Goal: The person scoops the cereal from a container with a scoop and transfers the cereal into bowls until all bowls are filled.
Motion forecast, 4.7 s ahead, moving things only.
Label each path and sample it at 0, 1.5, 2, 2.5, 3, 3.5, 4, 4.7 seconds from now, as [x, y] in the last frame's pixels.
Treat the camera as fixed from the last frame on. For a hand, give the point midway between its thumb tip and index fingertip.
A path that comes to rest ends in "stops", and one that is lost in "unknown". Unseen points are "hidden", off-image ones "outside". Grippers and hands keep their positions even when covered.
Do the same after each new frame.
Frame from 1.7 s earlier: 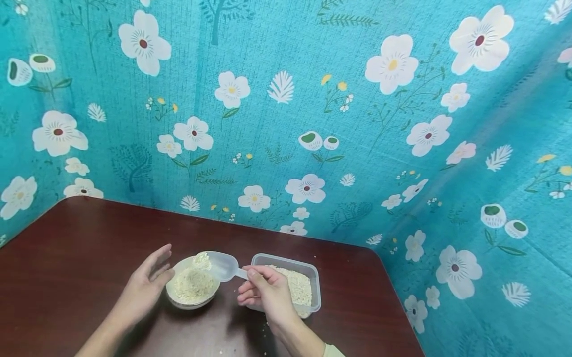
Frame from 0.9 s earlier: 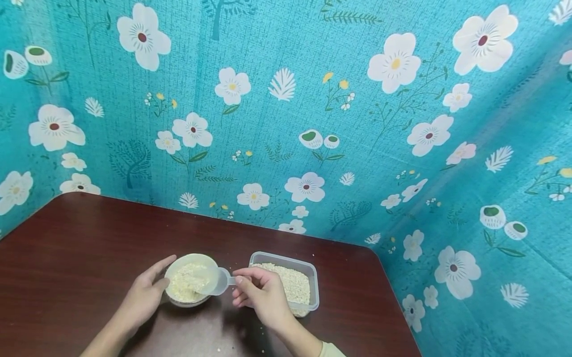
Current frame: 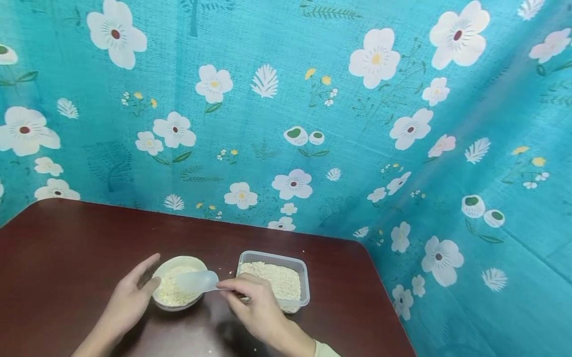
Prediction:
translucent plastic scoop: [198, 282] [301, 283] [309, 286] [306, 286] [300, 283] [298, 283] [296, 283] [286, 272]
left hand: [163, 263] [252, 259] [256, 260] [250, 264] stops
right hand: [222, 291] [326, 284] [329, 284] [324, 284] [316, 285] [318, 283] [316, 280] [311, 266]

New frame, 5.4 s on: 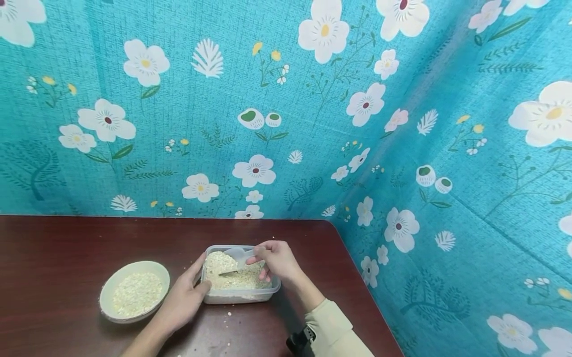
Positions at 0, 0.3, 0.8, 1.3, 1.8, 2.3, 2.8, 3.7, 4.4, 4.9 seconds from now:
translucent plastic scoop: [235, 262] [233, 261] [233, 262] [232, 261] [233, 262] [247, 261] [251, 260] [250, 252] [249, 253] [242, 254]
left hand: [211, 265] [211, 265] [211, 266] [211, 266] [211, 266] [212, 266] [207, 260] [176, 243] [147, 245] [135, 248]
right hand: [256, 252] [254, 253] [253, 255] [255, 255] [260, 257] [275, 258] [280, 260] [280, 252] [279, 252] [273, 252]

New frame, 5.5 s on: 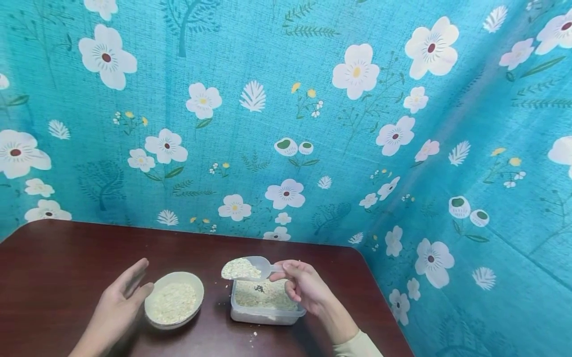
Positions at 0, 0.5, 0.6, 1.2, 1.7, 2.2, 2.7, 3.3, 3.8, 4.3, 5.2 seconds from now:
translucent plastic scoop: [251, 269] [231, 271] [228, 271] [212, 275] [203, 281] [197, 285] [190, 288] [199, 285] [231, 278] [266, 277] [288, 288]
left hand: [154, 267] [141, 282] [140, 285] [146, 292] [153, 296] [152, 298] [151, 298] [150, 292] [156, 277] [197, 273] [241, 278]
right hand: [281, 266] [262, 265] [259, 265] [241, 267] [232, 269] [221, 273] [213, 295] [219, 290] [256, 278] [293, 278] [314, 290]

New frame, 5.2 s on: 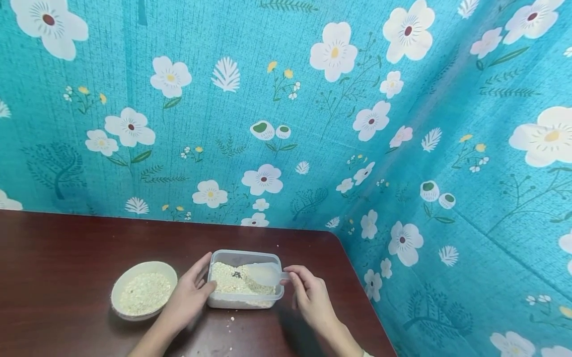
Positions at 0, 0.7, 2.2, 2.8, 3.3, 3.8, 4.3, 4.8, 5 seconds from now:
translucent plastic scoop: [265, 275] [260, 284] [257, 283] [242, 282] [238, 282] [238, 282] [238, 281] [240, 280] [241, 276]
right hand: [290, 276] [282, 283] [280, 276] [263, 278] [258, 279] [258, 279] [260, 279] [268, 278] [272, 276]

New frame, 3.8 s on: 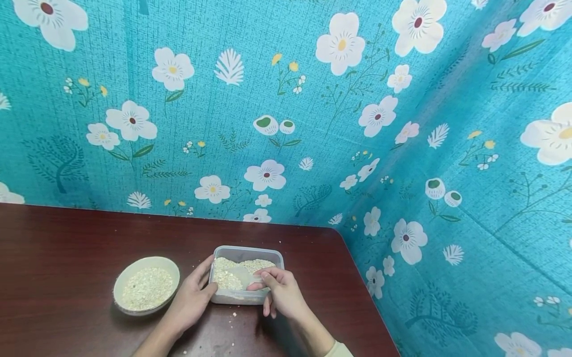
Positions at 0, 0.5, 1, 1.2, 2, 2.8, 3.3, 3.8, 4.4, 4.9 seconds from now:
translucent plastic scoop: [241, 279] [241, 278] [243, 276] [244, 273] [254, 262] [259, 250] [253, 250] [235, 251] [207, 250] [186, 251]
left hand: [219, 269] [219, 269] [218, 267] [219, 264] [229, 246] [234, 234] [226, 236] [199, 240] [162, 244] [136, 250]
right hand: [261, 276] [263, 276] [271, 275] [275, 273] [288, 263] [294, 253] [288, 253] [270, 251] [244, 247] [225, 246]

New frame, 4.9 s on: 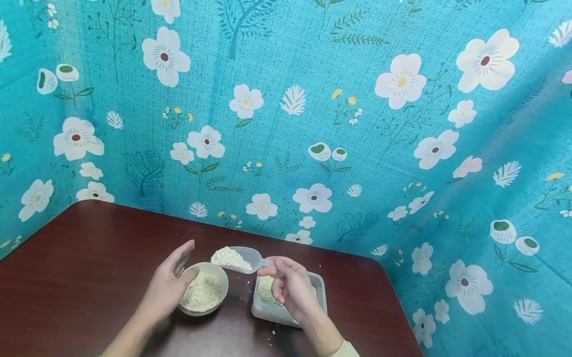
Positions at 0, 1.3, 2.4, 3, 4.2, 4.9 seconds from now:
translucent plastic scoop: [240, 260] [225, 272] [222, 274] [221, 271] [250, 269] [280, 267]
left hand: [200, 252] [185, 277] [184, 277] [185, 276] [205, 254] [237, 255]
right hand: [274, 260] [256, 264] [240, 271] [237, 280] [273, 269] [312, 270]

